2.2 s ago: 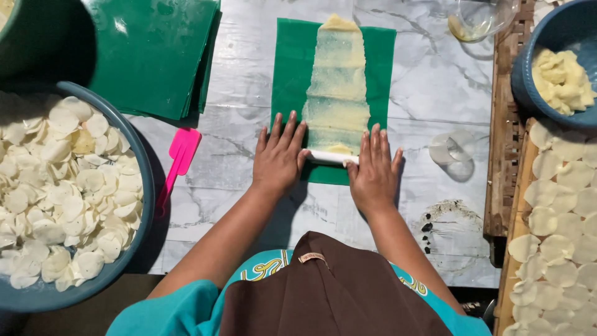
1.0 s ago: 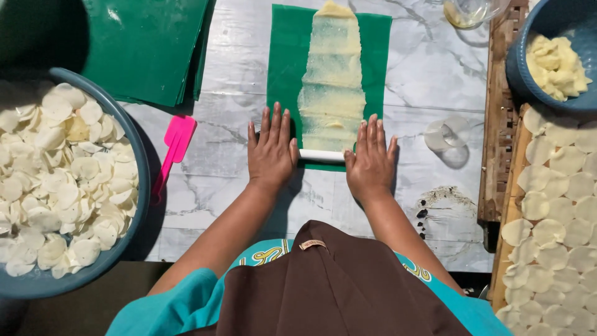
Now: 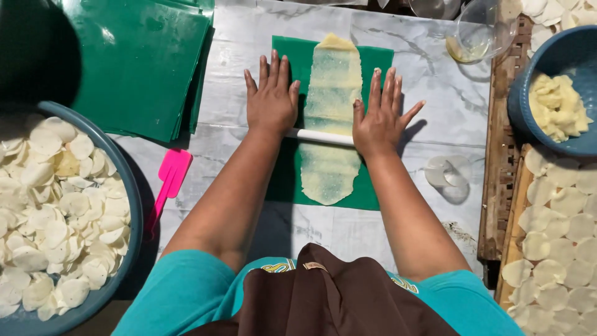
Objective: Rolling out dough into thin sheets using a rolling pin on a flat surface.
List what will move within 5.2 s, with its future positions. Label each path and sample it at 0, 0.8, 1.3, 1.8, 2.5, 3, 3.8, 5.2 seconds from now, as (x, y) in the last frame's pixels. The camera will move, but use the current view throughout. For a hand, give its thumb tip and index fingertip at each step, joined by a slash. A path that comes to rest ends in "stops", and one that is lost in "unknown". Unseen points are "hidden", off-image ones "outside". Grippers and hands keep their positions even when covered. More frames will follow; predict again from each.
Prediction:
white rolling pin: (319, 136) (321, 106) (319, 77) (319, 66) (315, 56) (316, 52) (315, 44) (316, 104)
left hand: (297, 82)/(284, 57) (294, 69)/(284, 37) (296, 35)/(282, 11) (325, 60)/(308, 57) (313, 57)/(314, 35) (311, 31)/(307, 9) (305, 11)/(297, 5) (287, 67)/(270, 35)
right hand: (358, 98)/(378, 71) (349, 90)/(366, 60) (347, 50)/(363, 23) (338, 46)/(334, 34) (352, 56)/(356, 34) (348, 38)/(363, 18) (346, 14)/(362, 3) (357, 84)/(372, 56)

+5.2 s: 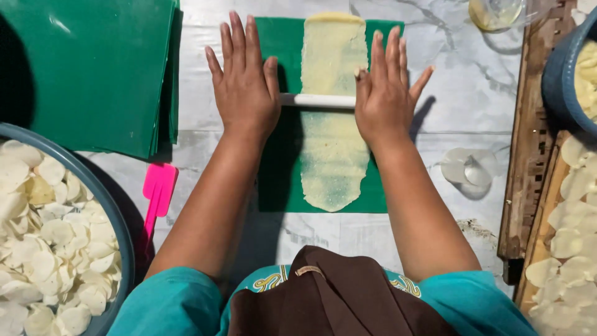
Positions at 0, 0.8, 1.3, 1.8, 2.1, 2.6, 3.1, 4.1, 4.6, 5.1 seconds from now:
white rolling pin: (312, 100) (320, 163) (281, 85) (281, 83) (277, 82) (277, 81) (277, 81) (273, 76) (233, 75) (285, 88)
lump of yellow dough: (589, 80) (589, 80) (589, 80) outside outside outside outside outside (298, 137) (288, 129)
left hand: (274, 58)/(250, 19) (271, 173)/(272, 157) (249, 145)/(245, 129) (246, 143)/(242, 130) (244, 143)/(241, 128) (246, 142)/(241, 125) (245, 142)/(241, 124) (249, 140)/(241, 129) (230, 141)/(224, 128) (246, 144)/(244, 126)
right hand: (361, 72)/(377, 36) (368, 189)/(359, 168) outside outside outside outside outside outside (302, 122)/(310, 100) (325, 114)/(336, 62)

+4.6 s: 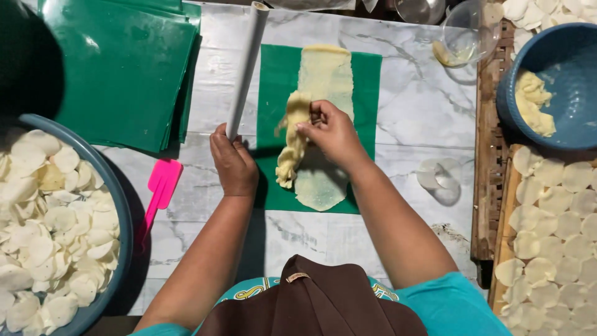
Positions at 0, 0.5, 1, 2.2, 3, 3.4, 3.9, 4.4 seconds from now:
white rolling pin: (243, 82) (285, 96) (294, 115) (291, 119) (290, 125) (294, 149) (297, 107) (293, 129)
lump of yellow dough: (294, 138) (286, 131) (288, 129) (289, 128) (288, 133) (286, 130) stops
left hand: (235, 138)/(231, 126) (248, 143)/(248, 126) (266, 98)/(255, 75) (261, 85)/(248, 55) (261, 90)/(249, 58) (266, 144)/(258, 118) (259, 83)/(252, 48) (263, 119)/(253, 91)
right hand: (298, 125)/(306, 108) (318, 115)/(328, 70) (316, 106)/(323, 74) (310, 100)/(324, 68) (314, 101)/(329, 71) (328, 157)/(323, 139) (330, 85)/(338, 61) (319, 133)/(333, 105)

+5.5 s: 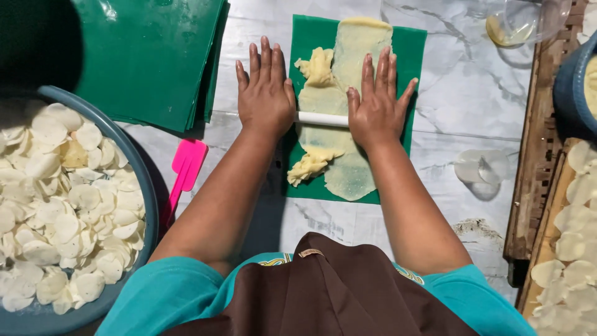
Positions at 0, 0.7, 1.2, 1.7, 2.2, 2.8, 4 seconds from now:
white rolling pin: (322, 119) (316, 159) (315, 144) (322, 124) (321, 136) (318, 133) (316, 127)
left hand: (290, 83)/(278, 46) (291, 156)/(285, 124) (288, 120)/(278, 89) (289, 110)/(284, 80) (291, 107)/(281, 71) (286, 104)/(277, 69) (283, 101)/(271, 65)
right hand: (353, 89)/(370, 56) (347, 167)/(348, 139) (337, 134)/(351, 98) (362, 142)/(355, 118) (354, 120)/(367, 91) (347, 133)/(355, 102) (341, 122)/(357, 88)

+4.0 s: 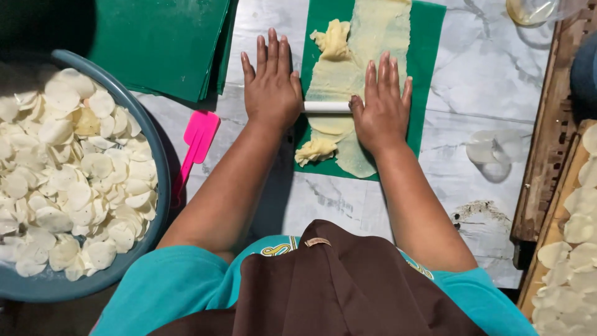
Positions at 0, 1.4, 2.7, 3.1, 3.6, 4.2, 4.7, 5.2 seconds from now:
white rolling pin: (326, 107) (330, 155) (333, 146) (330, 123) (328, 122) (327, 151) (323, 147) (320, 136)
left hand: (295, 79)/(283, 42) (302, 140)/(290, 107) (298, 116)/(292, 82) (303, 89)/(293, 49) (298, 85)/(285, 49) (300, 115)/(293, 84) (297, 117)/(286, 83) (292, 98)/(280, 62)
right hand: (353, 102)/(370, 68) (353, 155)/(357, 126) (369, 164)/(367, 138) (358, 109)/(371, 80) (353, 108)/(369, 75) (360, 161)/(352, 142) (346, 155)/(358, 121) (344, 127)/(362, 95)

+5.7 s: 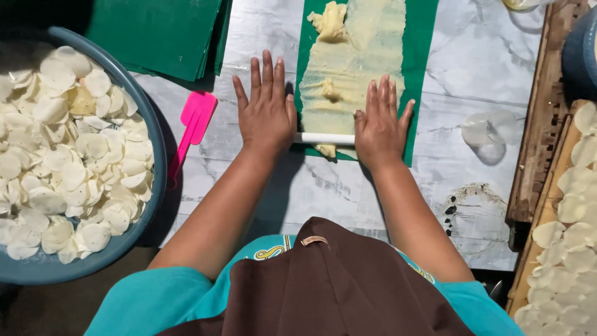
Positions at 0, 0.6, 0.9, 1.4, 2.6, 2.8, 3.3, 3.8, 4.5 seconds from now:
white rolling pin: (325, 138) (333, 124) (332, 95) (328, 96) (326, 122) (325, 137) (324, 158) (333, 93) (327, 81)
left hand: (294, 99)/(283, 63) (289, 121)/(299, 107) (309, 74)/(308, 41) (295, 81)/(290, 46) (301, 81)/(283, 45) (297, 109)/(285, 75) (279, 155)/(290, 143) (305, 75)/(296, 44) (299, 39)/outside
right hand: (358, 111)/(371, 82) (377, 139)/(371, 119) (361, 90)/(375, 58) (361, 88)/(374, 54) (359, 93)/(372, 60) (355, 117)/(363, 84) (363, 167)/(359, 151) (358, 97)/(382, 61) (353, 84)/(359, 51)

